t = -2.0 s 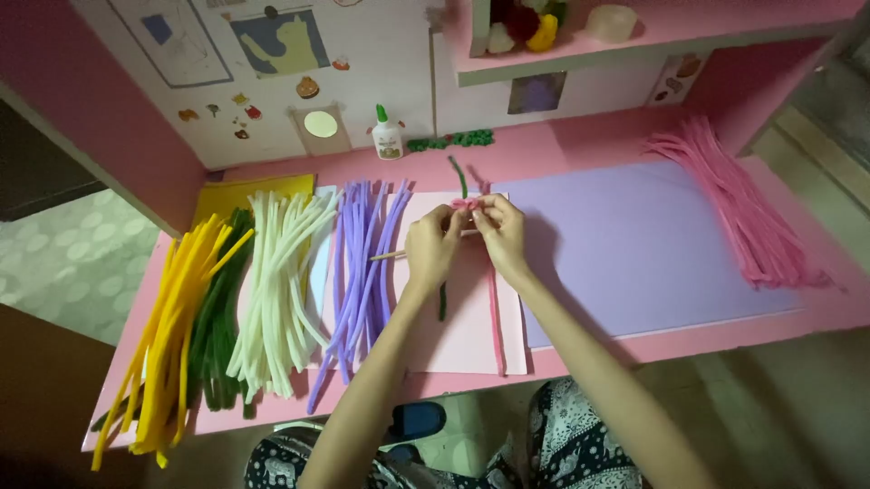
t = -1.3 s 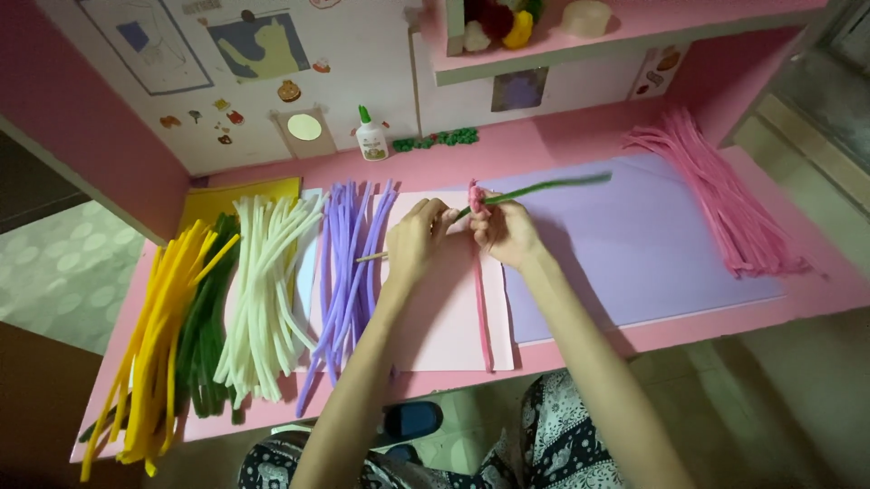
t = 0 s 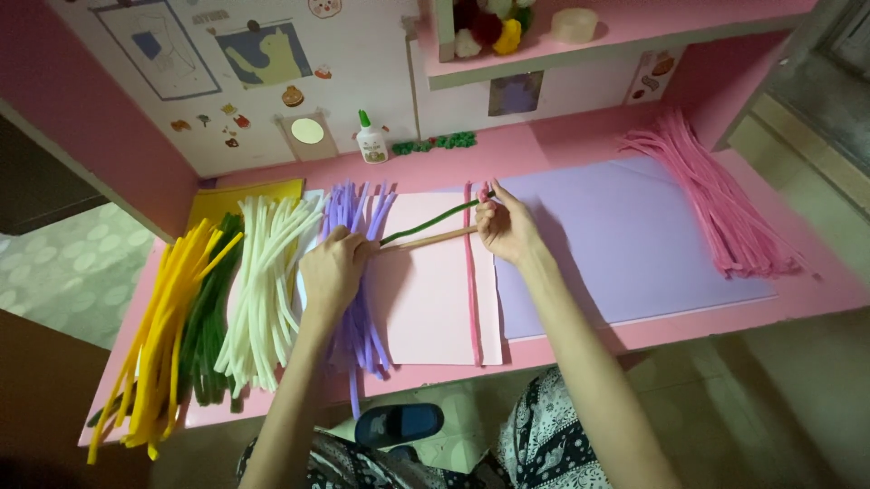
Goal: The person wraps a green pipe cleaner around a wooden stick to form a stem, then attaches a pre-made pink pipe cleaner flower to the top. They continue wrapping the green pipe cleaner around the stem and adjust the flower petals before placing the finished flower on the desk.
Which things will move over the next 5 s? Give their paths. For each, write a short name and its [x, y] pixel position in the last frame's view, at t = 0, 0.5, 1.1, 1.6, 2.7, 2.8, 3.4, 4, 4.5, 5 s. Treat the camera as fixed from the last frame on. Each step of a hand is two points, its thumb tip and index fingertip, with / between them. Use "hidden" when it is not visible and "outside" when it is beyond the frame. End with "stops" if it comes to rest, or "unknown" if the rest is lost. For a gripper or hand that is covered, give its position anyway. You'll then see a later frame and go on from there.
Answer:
green pipe cleaner: [419, 228] [409, 221] [398, 230] hidden [417, 238] [418, 257] [448, 241] [514, 284] [459, 257] [517, 275]
pink pipe cleaner flower: [485, 194] [474, 196] [452, 201] [441, 208] hidden hidden hidden [495, 274] [501, 300] hidden
left hand: [374, 245]/[363, 254] [369, 231]/[368, 230] [428, 210]/[431, 198] [430, 221]/[421, 218] [381, 234]/[381, 241] [362, 245]/[386, 251] [428, 266]/[433, 281] [450, 228]/[450, 228] [437, 239]/[445, 251] [439, 250]/[437, 254]
right hand: [495, 180]/[482, 193] [482, 180]/[469, 190] [472, 183]/[449, 201] [442, 229]/[432, 211] [426, 233]/[429, 228] [440, 228]/[429, 240] [474, 211]/[443, 219] [465, 235]/[458, 240] [464, 260]/[460, 270] [453, 259]/[461, 273]

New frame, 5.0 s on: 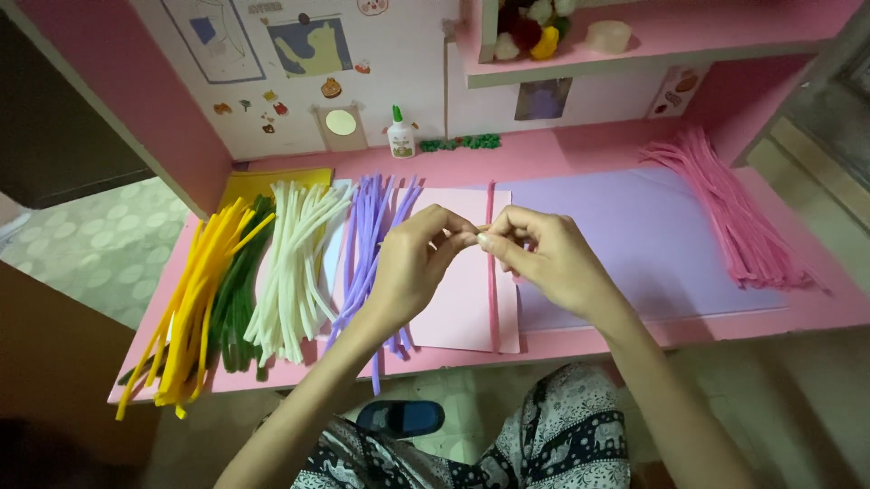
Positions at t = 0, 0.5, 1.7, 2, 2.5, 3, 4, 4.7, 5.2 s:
green pipe cleaner: [546, 261] [605, 282] [531, 308] [523, 307] [519, 314] [530, 315] [539, 313] [559, 302] [559, 296]
pink pipe cleaner flower: hidden hidden [519, 286] [516, 288] [514, 287] [528, 294] [532, 293] [541, 281] [541, 272]
left hand: [473, 234]/[470, 238] [467, 237]/[462, 250] [487, 234]/[487, 235] [489, 239]/[489, 232] [483, 226]/[490, 232] [493, 226]/[491, 229] [498, 226]/[500, 227] [503, 217]/[505, 221] [486, 235]/[492, 244]
right hand: [486, 242]/[493, 256] [487, 249]/[481, 247] [499, 232]/[491, 239] [498, 235]/[490, 237] [495, 235]/[484, 238] [510, 230]/[500, 237] [511, 233]/[508, 224] [523, 225]/[522, 223] [505, 239]/[503, 240]

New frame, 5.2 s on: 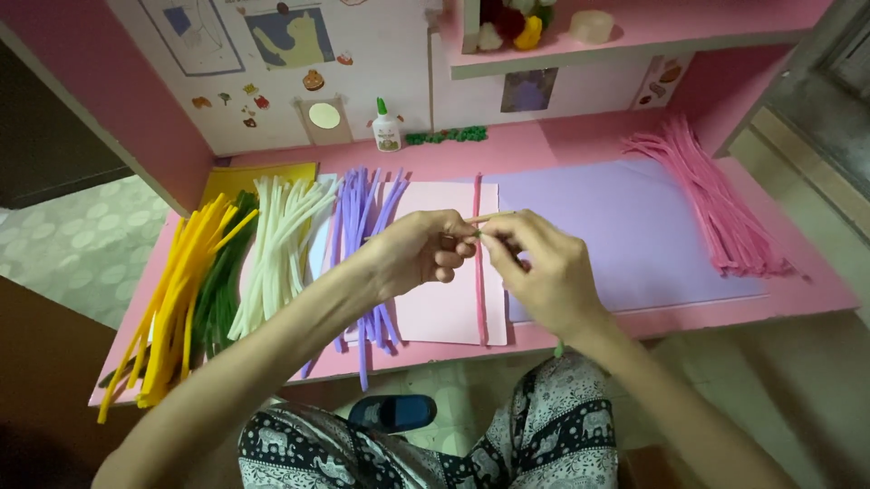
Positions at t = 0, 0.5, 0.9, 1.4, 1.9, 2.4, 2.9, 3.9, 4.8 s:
green pipe cleaner: [541, 288] [569, 328] [533, 302] [538, 239] [517, 221] [525, 226] [530, 237] [522, 234] [547, 307]
pink pipe cleaner flower: [523, 265] [545, 290] [516, 283] [557, 250] [546, 277] [562, 286] [572, 272] [552, 276] [533, 290]
left hand: [468, 228]/[474, 237] [476, 230]/[478, 234] [487, 221]/[478, 241] [508, 210]/[501, 201] [499, 216]/[509, 213] [509, 230]/[511, 216] [517, 234]/[518, 242] [514, 239]/[516, 227] [520, 252]/[515, 244]
right hand: [487, 233]/[484, 233] [506, 230]/[490, 239] [504, 227]/[501, 227] [511, 207]/[514, 210] [520, 230]/[520, 216] [535, 226]/[526, 232] [538, 223]/[539, 247] [528, 223]/[526, 242] [514, 245]/[518, 262]

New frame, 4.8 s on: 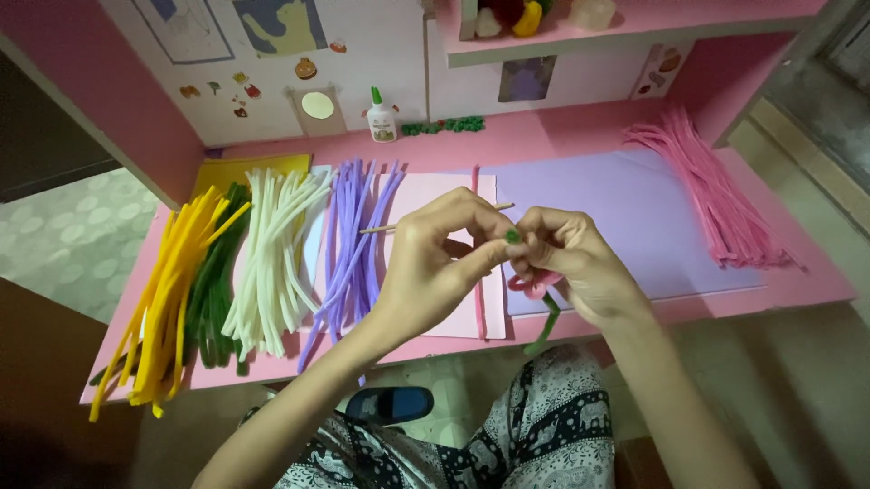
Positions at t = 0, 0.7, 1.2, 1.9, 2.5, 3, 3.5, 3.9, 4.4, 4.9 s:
green pipe cleaner: [549, 299] [540, 309] [515, 293] [545, 311] [577, 305] [574, 304] [532, 293] [583, 302] [573, 308] [550, 303]
pink pipe cleaner flower: [534, 283] [529, 281] [521, 267] [529, 286] [578, 288] [568, 286] [519, 271] [564, 280] [554, 282] [538, 276]
left hand: [521, 244]/[517, 236] [509, 238]/[508, 220] [516, 236]/[509, 231] [513, 228]/[514, 209] [513, 250]/[520, 219] [494, 228]/[494, 238] [508, 225]/[513, 226] [509, 221]/[536, 220] [521, 253]/[535, 226] [516, 219]/[513, 219]
right hand: [515, 237]/[518, 254] [518, 221]/[511, 240] [502, 255]/[498, 260] [514, 243]/[499, 252] [527, 255]/[522, 260] [525, 247]/[516, 257] [514, 233]/[516, 238] [533, 228]/[527, 242] [528, 242]/[526, 247] [514, 229]/[514, 242]

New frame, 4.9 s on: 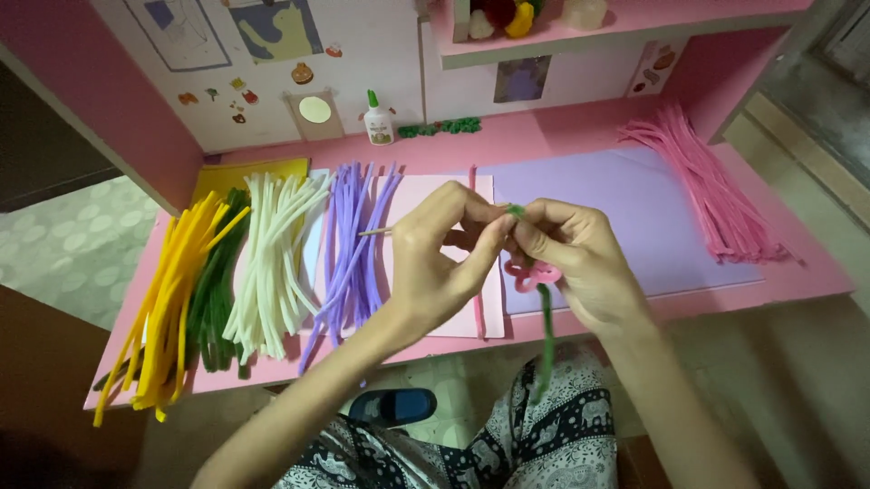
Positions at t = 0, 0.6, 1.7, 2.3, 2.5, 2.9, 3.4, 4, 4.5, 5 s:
green pipe cleaner: [545, 299] [583, 342] [550, 262] [586, 311] [564, 269] [561, 284] [558, 301] [559, 306] [542, 283] [491, 226]
pink pipe cleaner flower: [533, 273] [564, 290] [563, 287] [575, 261] [585, 273] [566, 294] [564, 276] [557, 278] [521, 224] [493, 232]
left hand: [510, 216]/[507, 216] [483, 201]/[535, 224] [506, 225]/[508, 256] [516, 245]/[516, 234] [527, 243]/[520, 242] [522, 235]/[522, 240] [517, 235]/[552, 208] [524, 232]/[521, 229] [462, 219]/[442, 177] [510, 239]/[503, 229]
right hand: [509, 227]/[509, 239] [521, 248]/[535, 267] [526, 241]/[516, 246] [527, 246]/[523, 255] [533, 243]/[528, 244] [525, 233]/[532, 243] [547, 234]/[538, 240] [536, 245]/[525, 250] [524, 250]/[517, 253] [501, 263]/[501, 255]

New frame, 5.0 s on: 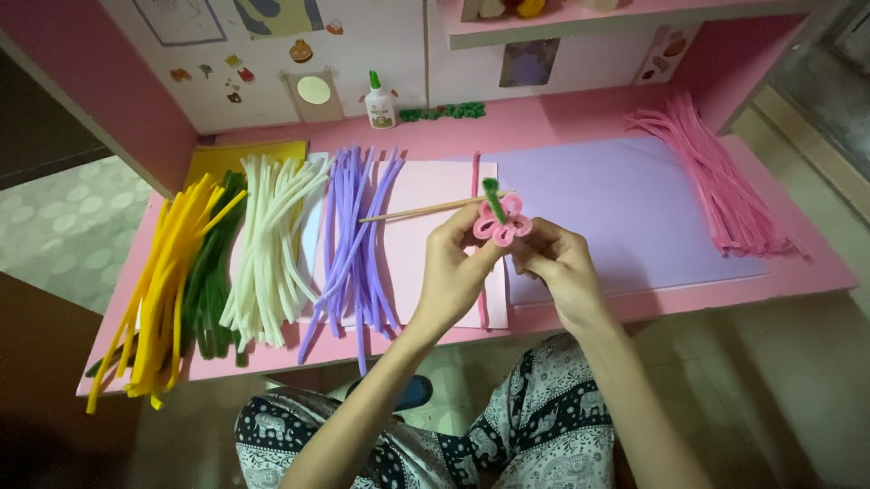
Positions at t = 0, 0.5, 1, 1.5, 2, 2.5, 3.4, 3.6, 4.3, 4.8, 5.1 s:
green pipe cleaner: [500, 215] [505, 215] [558, 206] [549, 168] [507, 154] [513, 163] [522, 184] [500, 175] [495, 185] [488, 192] [487, 191]
pink pipe cleaner flower: [502, 221] [500, 214] [513, 220] [481, 166] [479, 181] [491, 186] [503, 216] [501, 198] [513, 198] stops
left hand: [521, 229]/[514, 219] [511, 220]/[505, 217] [531, 237]/[530, 218] [481, 179]/[490, 165] [468, 182]/[457, 175] [473, 180]/[472, 186] [502, 205]/[495, 196] [488, 200]/[493, 195] [499, 199]/[502, 175] [495, 199]/[500, 190] [489, 199]/[494, 187]
right hand: [508, 253]/[508, 245] [518, 241]/[514, 239] [554, 201]/[552, 202] [487, 168]/[484, 149] [487, 177]/[482, 180] [498, 181]/[489, 177] [508, 209]/[498, 207] [505, 191]/[489, 186] [508, 201]/[500, 191] [502, 211]/[493, 191] [500, 207]/[493, 188]

